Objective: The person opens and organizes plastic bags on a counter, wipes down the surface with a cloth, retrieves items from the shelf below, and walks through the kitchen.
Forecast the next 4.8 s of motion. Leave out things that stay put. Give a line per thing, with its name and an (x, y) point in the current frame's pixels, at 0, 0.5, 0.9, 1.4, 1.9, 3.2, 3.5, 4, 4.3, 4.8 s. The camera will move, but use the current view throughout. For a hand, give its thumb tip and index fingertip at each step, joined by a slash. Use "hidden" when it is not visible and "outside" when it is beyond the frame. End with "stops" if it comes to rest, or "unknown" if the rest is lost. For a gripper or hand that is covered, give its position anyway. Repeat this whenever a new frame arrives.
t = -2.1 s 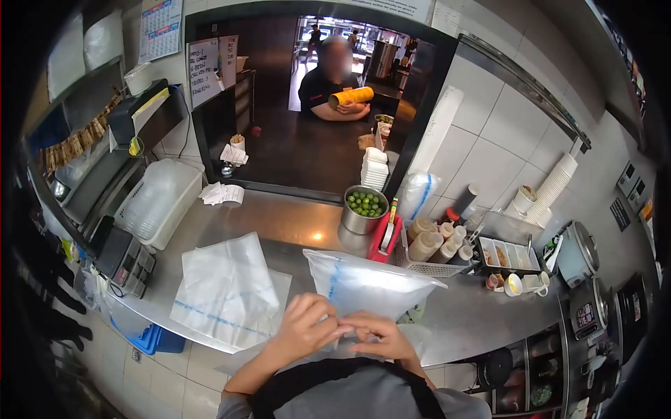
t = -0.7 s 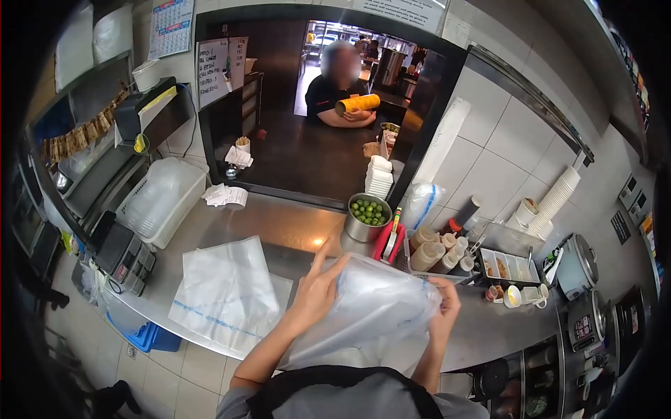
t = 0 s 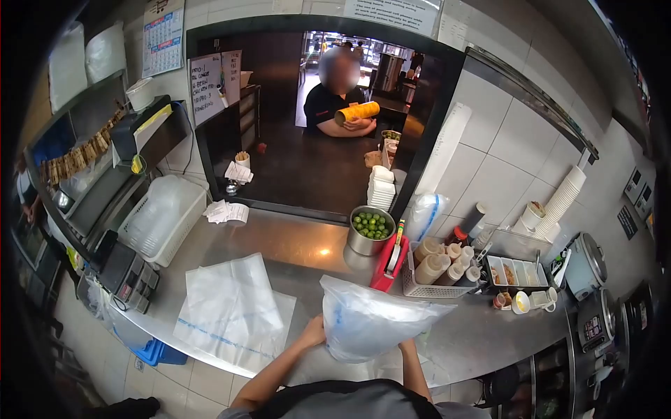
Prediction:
clear plastic bag with blue stripe: (373, 318) (368, 322) (365, 322) (344, 298) (348, 287) (348, 287) (348, 287) hidden hidden hidden
clear plastic bag with blue stripe: hidden (431, 369) (431, 369) (431, 369) (384, 346) (379, 360) (361, 352) (377, 317) (378, 309) (351, 293)
left hand: (334, 325)/(334, 316) (325, 334)/(327, 328) (326, 348)/(335, 345) (321, 311)/(322, 304) (349, 360)/(348, 345) (301, 334)/(304, 333) (277, 332)/(286, 340) (335, 276)/(341, 260) (325, 286)/(329, 277) (329, 306)/(329, 293)
right hand: (385, 324)/(387, 314) (388, 333)/(387, 328) (383, 354)/(381, 356) (364, 322)/(365, 316) (349, 339)/(348, 328) (383, 345)/(382, 348) (394, 371)/(388, 369) (417, 287)/(415, 281) (389, 290)/(390, 283) (358, 288)/(358, 281)

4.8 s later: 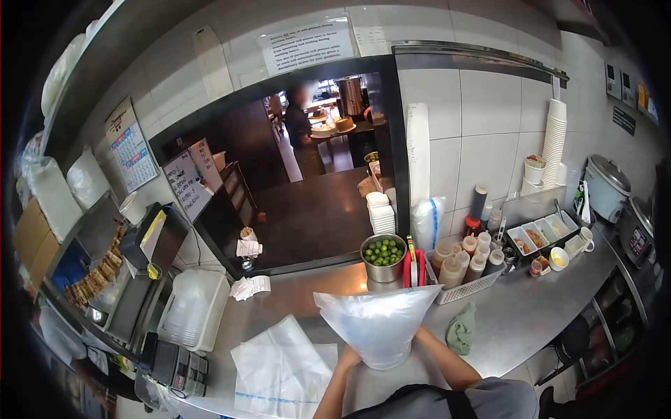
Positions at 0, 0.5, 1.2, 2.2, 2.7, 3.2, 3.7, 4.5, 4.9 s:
clear plastic bag with blue stripe: (277, 360) (277, 360) (270, 373) (317, 398) (331, 392) (368, 377) (377, 395) (388, 363) (375, 341)
left hand: (368, 341)/(364, 329) (355, 360)/(360, 356) (304, 355)/(294, 345) (322, 392)/(316, 381) (330, 387)/(302, 372) (324, 381)/(323, 377) (371, 378)/(368, 373) (342, 342)/(349, 342) (343, 313)/(345, 314)
right hand: (387, 317)/(384, 310) (409, 341)/(409, 334) (415, 364)/(415, 354) (325, 376)/(318, 364) (347, 391)/(337, 385) (402, 363)/(398, 348) (390, 392)/(384, 380) (450, 315)/(445, 313) (412, 308)/(411, 302)

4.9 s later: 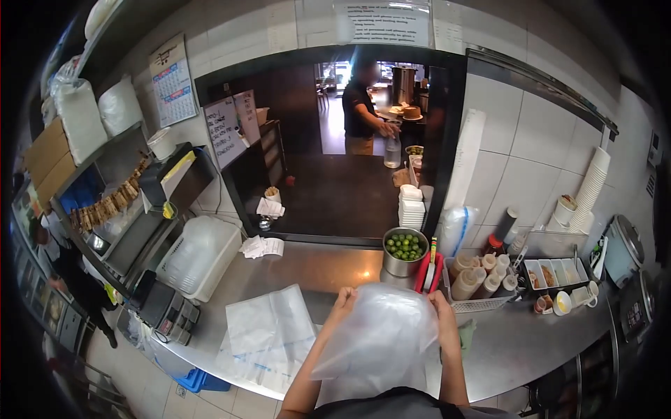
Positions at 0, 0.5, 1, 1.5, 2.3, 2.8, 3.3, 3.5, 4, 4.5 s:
clear plastic bag with blue stripe: (380, 333) (389, 317) (389, 320) (395, 311) (383, 314) stops
clear plastic bag with blue stripe: (262, 369) (262, 369) (262, 369) (262, 369) (290, 383) (319, 385) (321, 380) (336, 381) (350, 382) (349, 382)
left hand: (355, 297)/(356, 299) (358, 333)/(353, 325) (355, 335)/(351, 329) (345, 352)/(347, 343) (330, 379)/(331, 374) (318, 374)/(298, 357) (303, 355)/(298, 341) (303, 355)/(301, 349) (313, 359)/(317, 356) (320, 360)/(320, 352)
right hand: (424, 310)/(424, 304) (402, 331)/(404, 319) (402, 332)/(406, 322) (401, 356)/(405, 345) (325, 355)/(320, 341) (336, 363)/(332, 363) (361, 357)/(354, 356) (377, 351)/(371, 342) (391, 354)/(388, 346) (401, 352)/(407, 348)

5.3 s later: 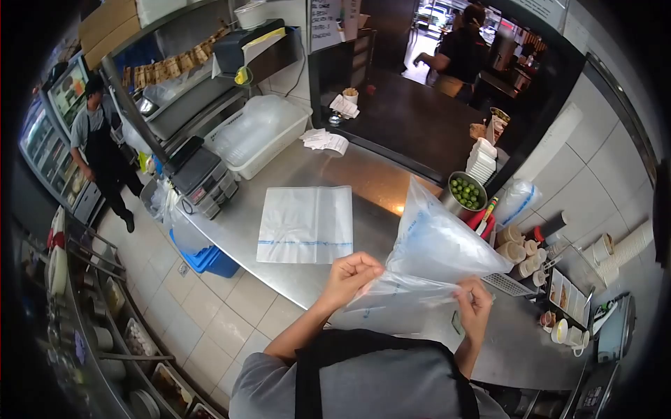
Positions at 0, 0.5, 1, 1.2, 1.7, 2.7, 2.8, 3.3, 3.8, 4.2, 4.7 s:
bundle of nested plastic bags: (438, 241) (438, 241) (438, 241) (438, 241) (438, 241) (438, 241) (438, 241) (429, 281) (422, 289) (423, 287) (422, 283)
clear plastic bag with blue stripe: (404, 304) (405, 304) (417, 306) (422, 293) (427, 317) (436, 269) (433, 258) (417, 281) (410, 290) (410, 289) (421, 286)
left hand: (379, 274)/(379, 271) (381, 283)/(372, 274) (393, 297)/(387, 294) (394, 286)/(389, 284) (389, 307)/(391, 300) (423, 229)/(433, 214) (411, 239)/(418, 228) (385, 273)/(388, 263) (374, 279)/(377, 281) (365, 285)/(374, 293) (345, 252)/(341, 250)
right hand: (457, 291)/(457, 291) (453, 298)/(456, 296) (465, 285)/(461, 278) (472, 288)/(470, 277) (480, 316)/(466, 320) (467, 265)/(469, 256) (456, 263)/(457, 255) (442, 280)/(442, 272) (432, 300)/(429, 295) (430, 318)/(409, 314) (441, 301)/(427, 292)

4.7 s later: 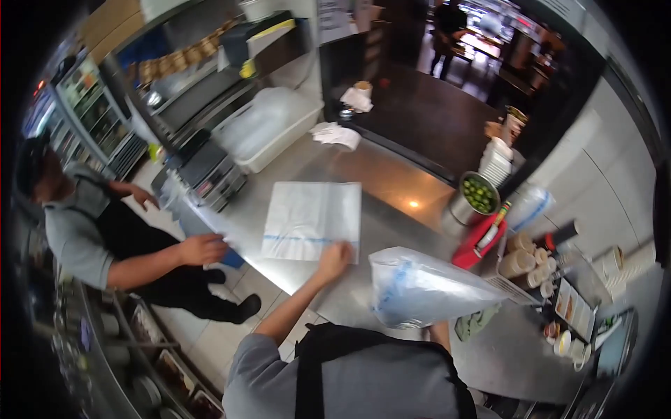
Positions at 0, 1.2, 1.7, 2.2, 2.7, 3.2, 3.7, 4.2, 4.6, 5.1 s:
bundle of nested plastic bags: (425, 291) (421, 289) (417, 296) (401, 289) (374, 265) (425, 296) (416, 286) (420, 284) (416, 291) (388, 278)
clear plastic bag with blue stripe: (425, 291) (430, 284) (428, 288) (391, 239) (345, 191) (345, 191) (345, 191) (345, 191) hidden hidden
clear plastic bag with blue stripe: (312, 221) (162, 224) (162, 224) (162, 224) (162, 224) (162, 224) (162, 224) hidden hidden hidden
left hand: (349, 251)/(346, 249) (389, 268)/(393, 263) (383, 270)/(386, 269) (345, 270)/(364, 242) (369, 307)/(369, 274) (389, 326)/(401, 293) (361, 309)/(373, 275) (247, 243)/(220, 238) (368, 317)/(375, 262) (388, 324)/(392, 297)
right hand: (444, 309)/(431, 298) (465, 284)/(452, 265) (460, 274)/(444, 252) (497, 337)/(507, 246) (389, 307)/(413, 270) (397, 324)/(405, 300) (390, 324)/(399, 304) (390, 326)/(399, 309) (402, 328)/(412, 306) (465, 309)/(497, 276)

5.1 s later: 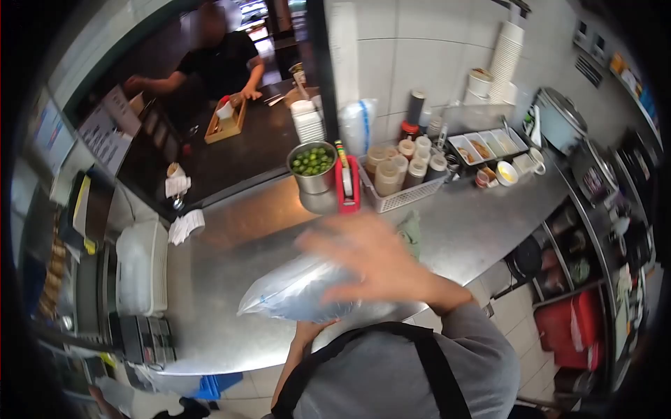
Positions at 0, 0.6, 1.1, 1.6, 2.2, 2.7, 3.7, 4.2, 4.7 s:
bundle of nested plastic bags: (302, 291) (371, 269) (504, 82) (417, 86) (386, 125) (394, 117) stops
left hand: (339, 321)/(322, 299) (363, 316)/(343, 282) (418, 194)/(418, 185) (423, 201)/(423, 195) (421, 196)/(420, 190) (407, 212)/(409, 196) (407, 244)/(407, 228) (407, 239)/(405, 229) (405, 240)/(398, 227)
right hand: (335, 277)/(328, 230) (420, 253)/(421, 226) (544, 72)/(547, 62) (433, 60)/(437, 53) (392, 96)/(391, 83) (455, 94)/(455, 91) (448, 114)/(442, 105) stops

